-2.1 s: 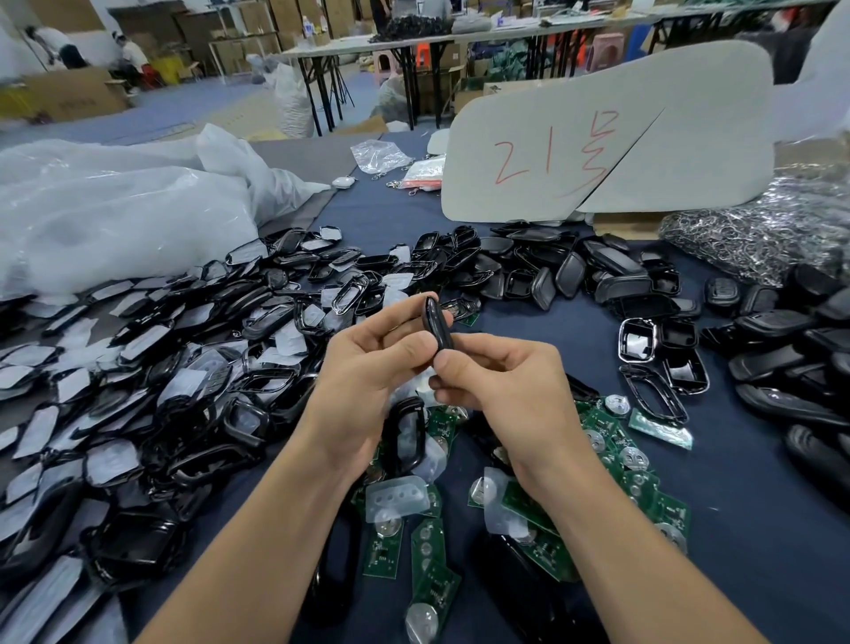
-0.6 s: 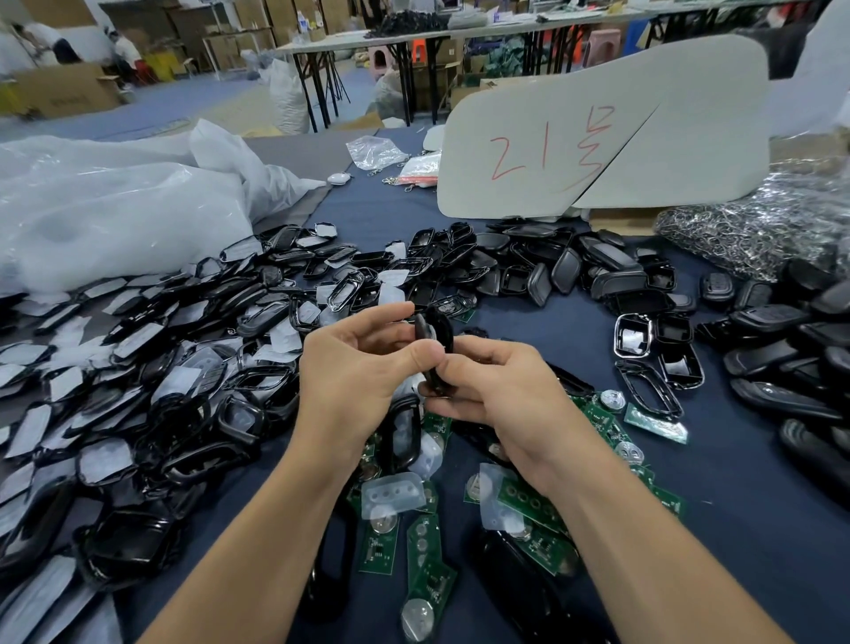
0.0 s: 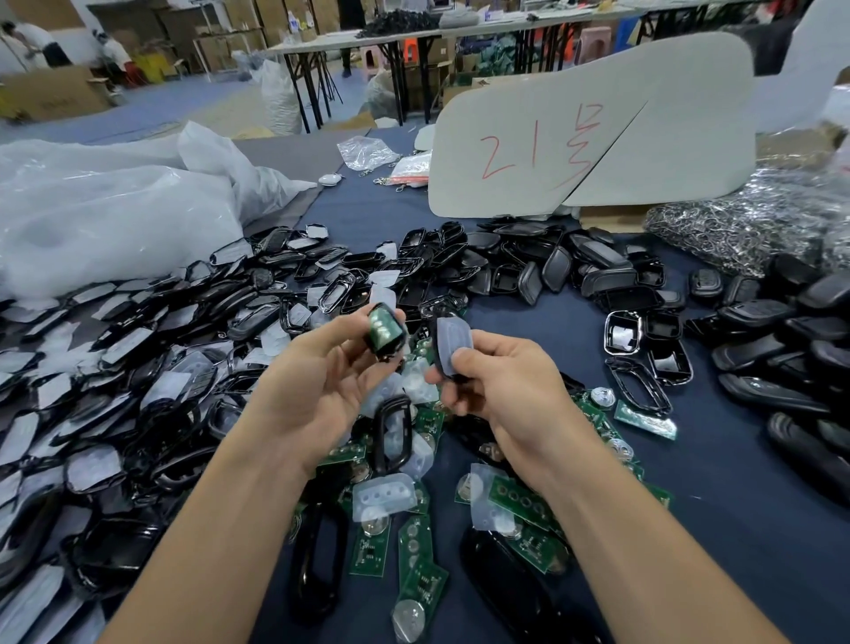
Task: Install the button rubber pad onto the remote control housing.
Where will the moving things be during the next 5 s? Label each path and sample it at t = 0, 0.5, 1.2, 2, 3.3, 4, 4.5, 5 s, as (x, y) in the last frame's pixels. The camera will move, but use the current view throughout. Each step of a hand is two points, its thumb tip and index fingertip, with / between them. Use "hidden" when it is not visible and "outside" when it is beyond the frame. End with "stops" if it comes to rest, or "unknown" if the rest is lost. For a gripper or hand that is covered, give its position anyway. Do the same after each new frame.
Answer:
black remote housing half with circuit board: (385, 331) (391, 343) (385, 352) (382, 354) (375, 367) (406, 356) (430, 345) (436, 362)
black button cover with rubber pad: (453, 348) (444, 350) (432, 355) (431, 363) (417, 364) (413, 357) (436, 345) (441, 359)
left hand: (373, 325)/(393, 321) (420, 345)/(424, 328) (426, 342)/(426, 349) (419, 337)/(424, 352) (360, 330)/(403, 310) (401, 328)/(436, 289) (417, 340)/(444, 303) (418, 341)/(427, 328)
right hand: (454, 360)/(433, 354) (446, 362)/(435, 358) (434, 360)/(431, 378) (433, 370)/(424, 376) (414, 373)/(408, 361) (397, 382)/(402, 363) (422, 384)/(418, 336) (431, 379)/(418, 324)

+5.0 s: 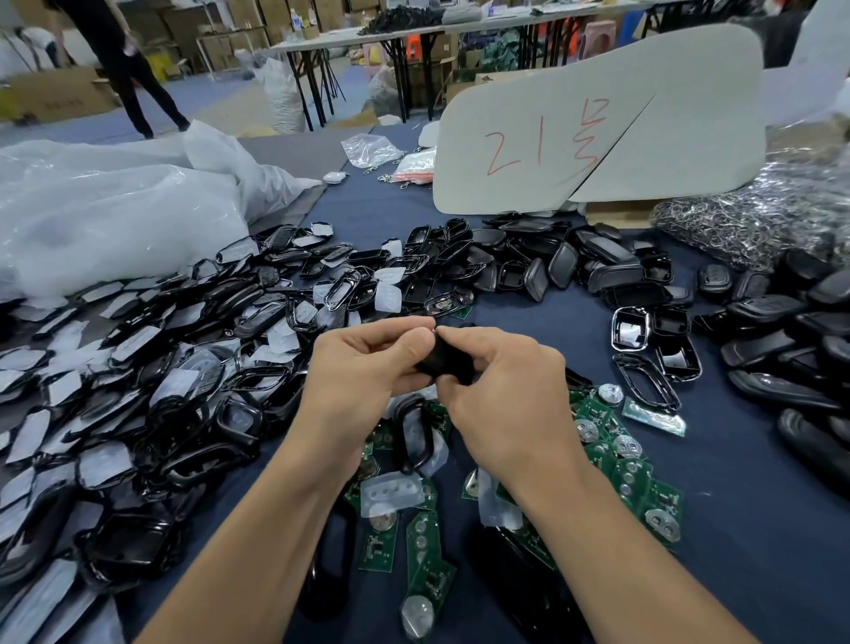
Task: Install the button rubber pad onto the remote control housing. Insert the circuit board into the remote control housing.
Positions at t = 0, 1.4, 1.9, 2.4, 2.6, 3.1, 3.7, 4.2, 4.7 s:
black remote housing half with circuit board: (442, 359) (421, 357) (467, 328) outside stops
black button cover with rubber pad: (448, 356) (427, 354) (471, 327) outside stops
glossy black remote housing half: (630, 329) (630, 329) (630, 329) (585, 341) (569, 345) (469, 361) (444, 353) (494, 414) (477, 417)
green circuit board: hidden hidden hidden hidden hidden hidden (596, 429) (588, 438) (556, 424)
left hand: (424, 337)/(433, 324) (413, 308)/(454, 323) (374, 302)/(431, 310) (409, 316)/(437, 313) (426, 331)/(450, 330) (479, 375)/(486, 304) (447, 341)/(465, 334) (506, 403)/(491, 357) (487, 405)/(490, 378)
right hand: (437, 376)/(424, 321) (421, 371)/(421, 367) (475, 334)/(471, 318) (586, 348)/(584, 310) (572, 358)/(536, 324) (500, 339)/(496, 301) (603, 446)/(589, 427) (618, 441)/(569, 430) (577, 427)/(563, 421)

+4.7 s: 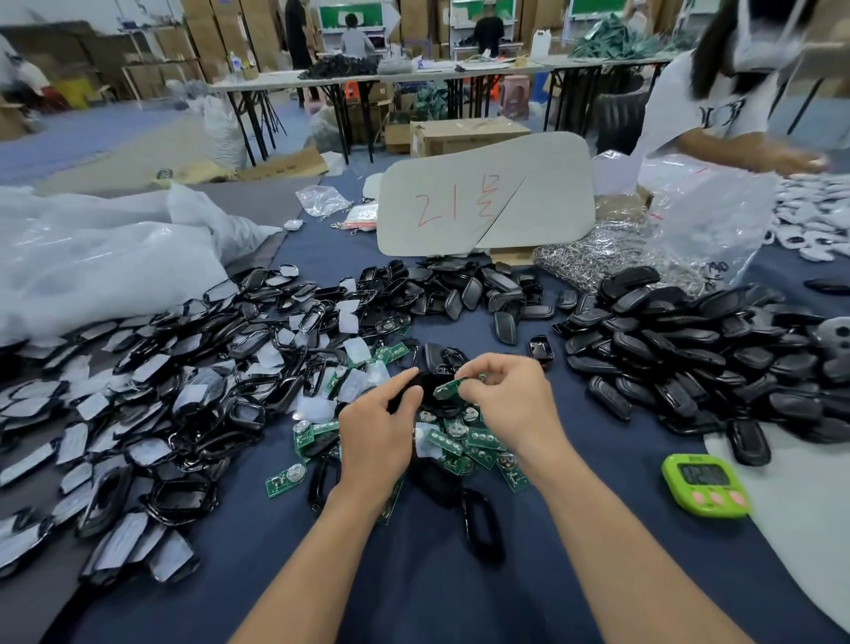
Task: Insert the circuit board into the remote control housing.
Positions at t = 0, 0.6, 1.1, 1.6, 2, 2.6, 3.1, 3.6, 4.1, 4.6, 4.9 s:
glossy black remote housing half: (409, 390) (418, 369) (408, 378) (412, 364) (415, 361) (412, 365) (416, 372) (403, 391) (416, 385) (412, 377) (397, 371)
green circuit board: (453, 388) (468, 366) (434, 387) (425, 358) (422, 362) (416, 366) (416, 377) (405, 396) (420, 387) (417, 378) (404, 373)
left hand: (417, 385)/(418, 368) (404, 377)/(400, 366) (391, 388)/(402, 369) (395, 379)/(410, 355) (400, 372)/(412, 348) (408, 382)/(410, 359) (401, 385)/(402, 368) (392, 399)/(399, 382) (402, 400)/(412, 372) (409, 396)/(407, 364) (392, 392)/(393, 360)
right hand: (465, 389)/(455, 385) (468, 376)/(448, 366) (451, 390)/(440, 374) (436, 356)/(435, 341) (430, 359)/(431, 345) (429, 358)/(427, 353) (413, 369)/(427, 360) (414, 395)/(403, 385) (433, 380)/(427, 370) (418, 376)/(431, 360) (407, 369)/(422, 366)

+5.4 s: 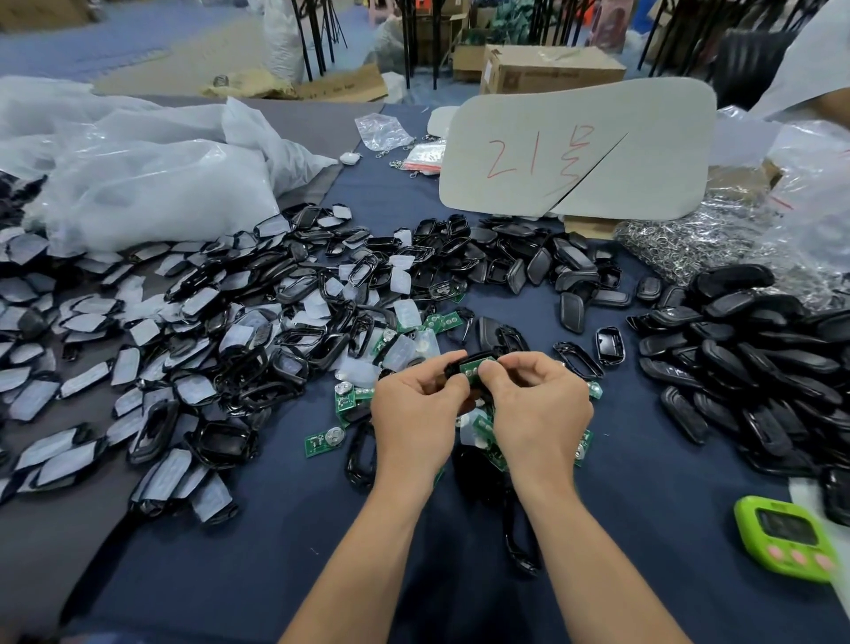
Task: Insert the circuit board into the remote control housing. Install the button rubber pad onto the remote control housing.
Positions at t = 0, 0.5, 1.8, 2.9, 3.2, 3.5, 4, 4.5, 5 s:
glossy black remote housing half: (471, 367) (432, 352) (302, 383) (293, 398) (306, 383) (318, 396) (319, 399) (384, 413) (413, 421)
green circuit board: (474, 368) (433, 355) hidden hidden hidden (325, 401) (322, 401) (384, 416) (410, 433)
black button cover with rubber pad: hidden hidden hidden (211, 313) (252, 321) (337, 338) (376, 360) (412, 377) (440, 399)
black cover with button face: hidden hidden hidden (197, 348) (213, 377) stops
left hand: (463, 378)/(468, 351) (433, 358)/(445, 340) (315, 382)/(310, 366) (306, 398)/(315, 401) (314, 388)/(318, 368) (316, 387)/(313, 368) (311, 392)/(306, 366) (380, 400)/(390, 364) (407, 411)/(399, 434)
right hand: (483, 359)/(493, 366) (445, 355)/(449, 350) (263, 315)/(243, 327) (229, 340)/(202, 318) (263, 321)/(253, 304) (340, 345)/(351, 328) (386, 359)/(391, 348) (414, 386)/(421, 382) (443, 409)/(448, 398)

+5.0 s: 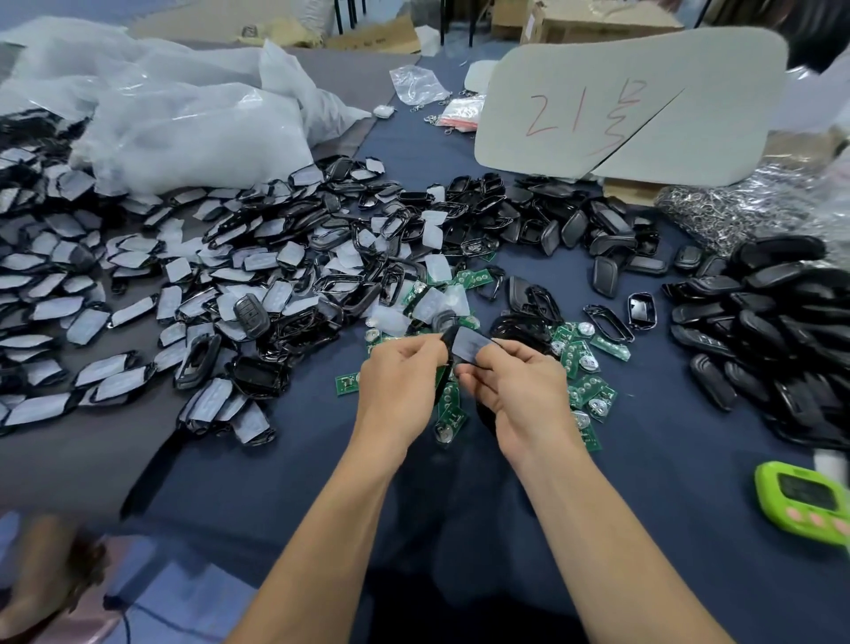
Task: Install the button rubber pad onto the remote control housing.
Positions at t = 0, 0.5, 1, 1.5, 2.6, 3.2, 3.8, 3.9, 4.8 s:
glossy black remote housing half: (442, 365) (442, 383) (451, 386) (445, 383) (449, 376) (446, 377) (441, 352) (442, 369) (451, 374)
black button cover with rubber pad: (470, 347) (476, 374) (488, 386) (479, 375) (483, 370) (475, 376) (486, 377) (493, 372) (488, 354)
left hand: (438, 355)/(429, 376) (453, 365)/(453, 383) (470, 361)/(491, 347) (451, 342)/(461, 338) (454, 376)/(458, 338) (445, 370)/(445, 332) (427, 371)/(451, 340) (453, 385)/(475, 348) (469, 364)/(480, 357)
right hand: (472, 358)/(478, 347) (488, 361)/(473, 374) (494, 399)/(467, 385) (481, 394)/(471, 371) (492, 380)/(477, 370) (483, 386)/(470, 376) (493, 390)/(477, 369) (501, 385)/(483, 365) (476, 355)/(484, 356)

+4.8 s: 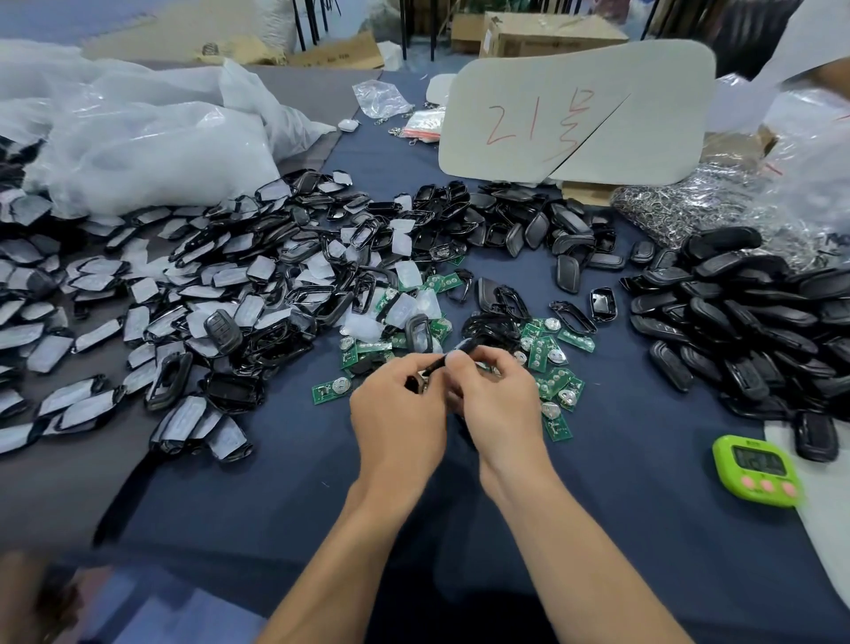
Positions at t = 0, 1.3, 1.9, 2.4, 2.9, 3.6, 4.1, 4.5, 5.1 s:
glossy black remote housing half: (425, 374) (427, 395) (445, 407) (437, 388) (447, 393) (467, 385) (453, 376) (445, 371) (458, 360)
green circuit board: hidden (429, 405) (446, 411) (441, 399) (448, 403) hidden hidden hidden hidden
black button cover with rubber pad: (458, 353) (465, 386) (471, 382) (459, 385) (455, 389) (473, 383) (458, 373) (449, 366) (460, 353)
left hand: (441, 364)/(452, 357) (442, 374)/(439, 354) (442, 402)/(449, 383) (438, 378)/(447, 355) (449, 382)/(446, 356) (461, 377)/(472, 349) (443, 356)/(452, 343) (421, 354)/(438, 343) (452, 356)/(466, 335)
right hand: (447, 355)/(455, 355) (462, 387)/(447, 372) (468, 393)/(452, 372) (463, 383)/(440, 377) (456, 416)/(436, 383) (465, 398)/(456, 354) (466, 393)/(460, 345) (444, 385)/(426, 344) (473, 365)/(458, 342)

